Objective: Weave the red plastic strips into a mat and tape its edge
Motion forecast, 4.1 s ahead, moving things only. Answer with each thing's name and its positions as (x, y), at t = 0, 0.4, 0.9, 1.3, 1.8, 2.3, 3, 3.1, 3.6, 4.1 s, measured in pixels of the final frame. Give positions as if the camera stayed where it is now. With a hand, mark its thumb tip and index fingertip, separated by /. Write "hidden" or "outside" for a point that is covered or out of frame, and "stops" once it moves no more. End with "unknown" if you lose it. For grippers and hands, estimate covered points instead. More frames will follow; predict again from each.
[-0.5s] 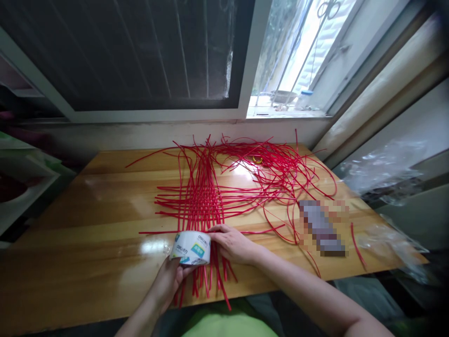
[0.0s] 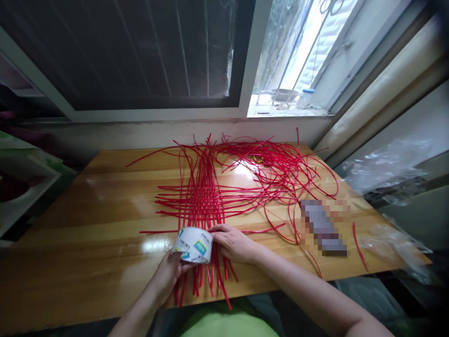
roll of clear tape with printed white core: (193, 246) (198, 247) (194, 244) (193, 244) (193, 244) (195, 243) (202, 244) (203, 245) (207, 247) (214, 248)
left hand: (189, 245)/(190, 235) (195, 246)/(198, 242) (189, 244)/(190, 235) (187, 244)/(188, 234) (189, 244)/(189, 234) (190, 243)/(192, 234) (199, 243)/(199, 239) (201, 245)/(200, 240) (204, 250)/(202, 238) (209, 269)/(204, 236)
right hand: (221, 247)/(207, 241) (219, 247)/(208, 243) (222, 247)/(209, 243) (220, 249)/(209, 245) (223, 249)/(210, 246) (222, 249)/(210, 247) (221, 250)/(217, 251) (221, 251)/(218, 251) (226, 253)/(210, 234) (231, 266)/(217, 235)

